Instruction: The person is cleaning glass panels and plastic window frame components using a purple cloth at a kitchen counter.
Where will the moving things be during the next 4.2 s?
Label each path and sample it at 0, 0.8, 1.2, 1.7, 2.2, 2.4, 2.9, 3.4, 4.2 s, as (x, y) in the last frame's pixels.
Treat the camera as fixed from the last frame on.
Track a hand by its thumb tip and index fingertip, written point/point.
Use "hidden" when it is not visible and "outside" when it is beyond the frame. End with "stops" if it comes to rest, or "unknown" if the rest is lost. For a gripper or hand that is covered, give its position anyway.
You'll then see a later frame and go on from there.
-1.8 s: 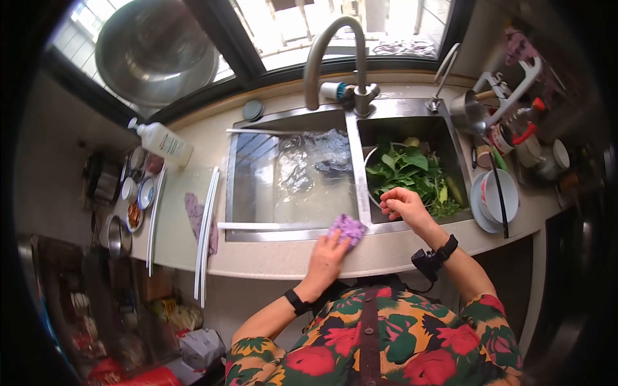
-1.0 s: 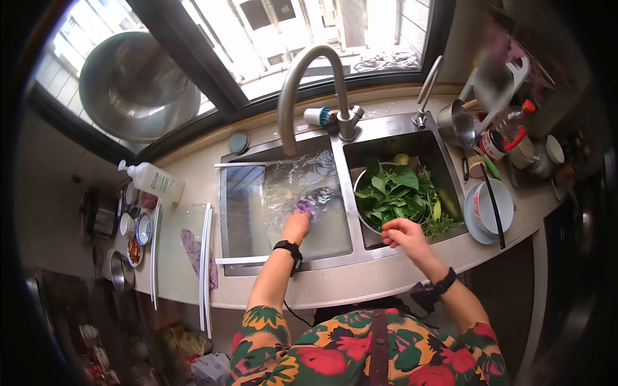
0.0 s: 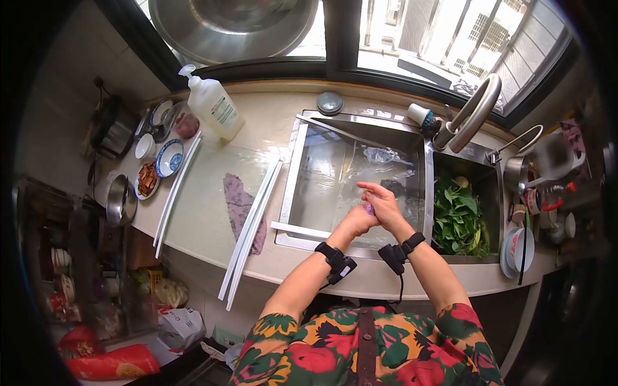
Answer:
purple cloth: (370, 208) (341, 216) (353, 212) (370, 184) (366, 134) (379, 167) (353, 183) (385, 213) (363, 232)
glass panel with white trim: (323, 181) (323, 181) (320, 184) (325, 176) (325, 171) (330, 175) (334, 175) (350, 172) (303, 213)
left hand: (385, 219)/(380, 216) (297, 218)/(287, 194) (294, 206)/(290, 197) (333, 206)/(326, 175) (345, 217)/(335, 178) (346, 218)/(332, 173) (349, 214)/(341, 167) (370, 208)/(358, 167) (274, 295)/(246, 240)
right hand: (366, 191)/(359, 182) (342, 212)/(349, 205) (347, 220)/(351, 214) (366, 188)/(365, 172) (369, 140)/(369, 135) (366, 163)/(368, 154) (359, 223)/(356, 193) (369, 247)/(386, 210) (369, 251)/(368, 236)

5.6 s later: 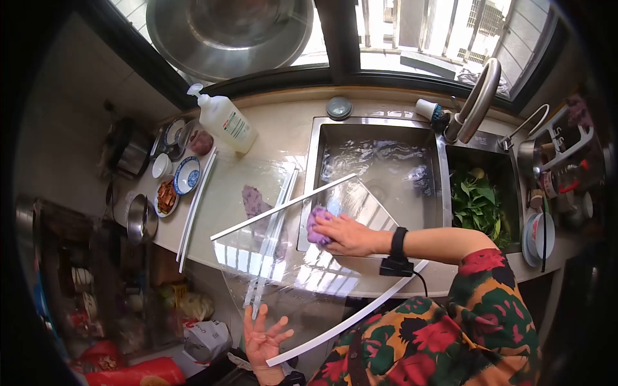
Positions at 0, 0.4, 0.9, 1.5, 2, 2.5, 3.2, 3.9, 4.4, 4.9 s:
purple cloth: (319, 226) (403, 206) (397, 155) (423, 190) (440, 197) (439, 204) (387, 216) (347, 215) (375, 189) (270, 173)
glass panel with white trim: (309, 262) (330, 254) (293, 201) (347, 240) (369, 234) (361, 232) (350, 202) (342, 194) (331, 197) (326, 191)
left hand: (262, 334)/(249, 304) (277, 327)/(262, 293) (231, 312)/(215, 292) (251, 265)/(248, 261) (252, 270)/(257, 248) (271, 300)/(255, 263) (331, 247)/(307, 215) (296, 212)/(294, 199) (289, 213)/(287, 200) (287, 204)/(291, 193)
right hand: (334, 245)/(323, 228) (397, 201)/(396, 200) (396, 151)/(394, 140) (420, 200)/(426, 187) (435, 206)/(448, 202) (443, 212)/(437, 205) (377, 233)/(374, 212) (339, 239)/(325, 215) (375, 196)/(378, 190) (275, 181)/(266, 165)

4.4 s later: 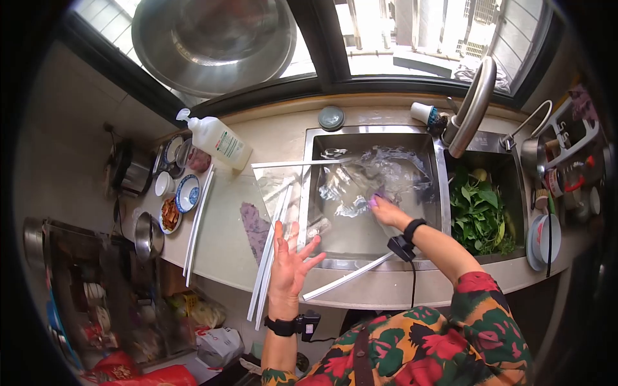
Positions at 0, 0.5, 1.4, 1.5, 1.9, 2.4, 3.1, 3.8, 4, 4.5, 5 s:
purple cloth: (375, 200) (264, 193) (347, 226) (312, 237) (383, 232) (348, 246) (352, 142) (307, 153) (369, 141) (399, 179) (434, 216)
glass panel with white trim: (323, 217) (319, 211) (344, 206) (346, 203) (345, 205) (307, 217) (278, 231) (311, 227) (311, 215) (349, 213) (388, 259)
left hand: (281, 236)/(281, 220) (279, 226)/(286, 212) (284, 228)/(301, 227) (290, 231)/(300, 229) (308, 243)/(307, 231) (273, 318)/(257, 285) (273, 350)/(256, 320) (283, 331)/(275, 301) (281, 324)/(275, 293) (283, 291)/(287, 265) (318, 311)/(339, 297)
right hand: (374, 207)/(377, 200) (269, 201)/(260, 185) (338, 251)/(332, 232) (315, 264)/(306, 244) (386, 250)/(386, 233) (353, 268)/(349, 248) (346, 143)/(348, 129) (332, 131)/(323, 124) (379, 132)/(376, 127) (398, 163)/(395, 156) (440, 223)/(443, 221)

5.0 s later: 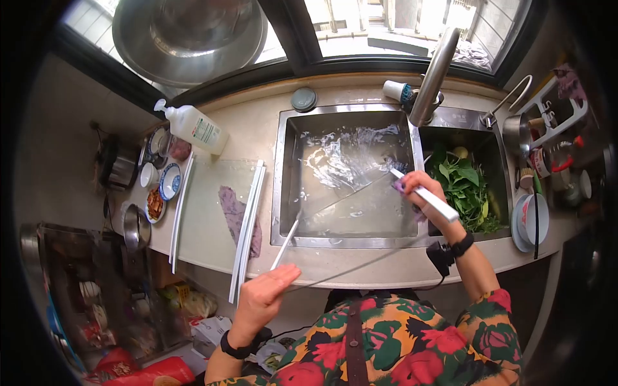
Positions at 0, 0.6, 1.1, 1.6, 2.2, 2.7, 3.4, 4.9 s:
purple cloth: (404, 189) (416, 209) (438, 205) (424, 165) (397, 182) (394, 169) (384, 174) (393, 182)
glass panel with white trim: (352, 232) (359, 243) (364, 239) (354, 197) (336, 183) (327, 184) (327, 183) (323, 189)
left hand: (282, 285)/(301, 270) (281, 256)/(301, 249) (282, 288)/(302, 263) (279, 260)/(287, 225) (287, 232)/(288, 231) (278, 222)/(274, 224) (274, 226)/(272, 220) (407, 183)/(403, 179)
right hand: (411, 196)/(413, 194) (416, 224)/(420, 219) (445, 218)/(452, 212) (429, 192)/(433, 188) (409, 204)/(403, 198) (407, 164)/(407, 153) (395, 156)/(397, 157) (388, 164)/(379, 158)

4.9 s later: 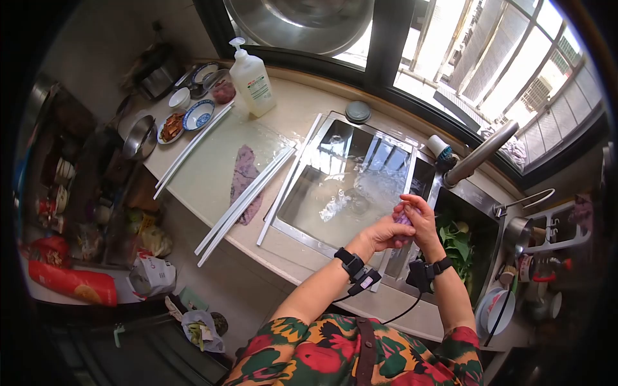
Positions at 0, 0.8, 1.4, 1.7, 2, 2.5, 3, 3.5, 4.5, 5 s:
purple cloth: (403, 220) (360, 245) (331, 260) (315, 175) (324, 226) (315, 222) (390, 233) (364, 239) (330, 192) (373, 156)
glass panel with white trim: (340, 198) (340, 198) (342, 199) (343, 198) (344, 200) (348, 195) (349, 190) (318, 205) (274, 174) (308, 171)
left hand: (414, 226)/(412, 222) (395, 231)/(389, 224) (318, 261)/(332, 250) (312, 191)/(317, 174) (319, 234)/(319, 207) (281, 201)/(277, 192) (281, 199)/(278, 198) (266, 218)/(275, 187) (214, 317)/(200, 224) (227, 319)/(220, 238)
right hand: (407, 203)/(401, 194) (390, 209)/(386, 206) (386, 248)/(392, 247) (387, 248)/(394, 248) (385, 247)/(392, 246) (327, 235)/(322, 218) (387, 236)/(399, 232) (358, 241)/(367, 235) (331, 181)/(341, 176) (371, 152)/(379, 154)

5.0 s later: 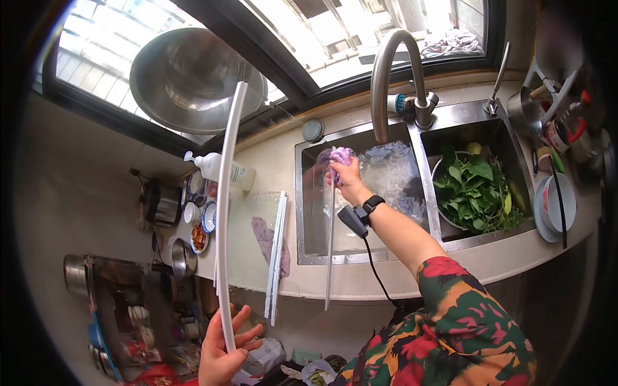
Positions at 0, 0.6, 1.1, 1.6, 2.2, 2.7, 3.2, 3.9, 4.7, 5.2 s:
purple cloth: (340, 160) (361, 163) (295, 154) (288, 269) (321, 236) (244, 272) (377, 203) (362, 194) (352, 199) (286, 142)
glass panel with white trim: (282, 217) (305, 219) (291, 252) (291, 262) (281, 269) (290, 271) (288, 261) (287, 248) (283, 254) (291, 253)
left hand: (246, 348)/(226, 300) (241, 330)/(237, 287) (236, 331)/(233, 290) (230, 327)/(230, 286) (228, 328)/(225, 287) (233, 332)/(230, 288) (234, 333)/(228, 291) (235, 334)/(229, 295) stops
right hand: (334, 159)/(345, 153) (352, 161)/(361, 155) (287, 185)/(281, 175) (302, 258)/(298, 253) (332, 241)/(320, 233) (273, 273)/(254, 270) (381, 208)/(387, 196) (365, 193)/(369, 187) (355, 200)/(359, 194) (290, 142)/(292, 123)

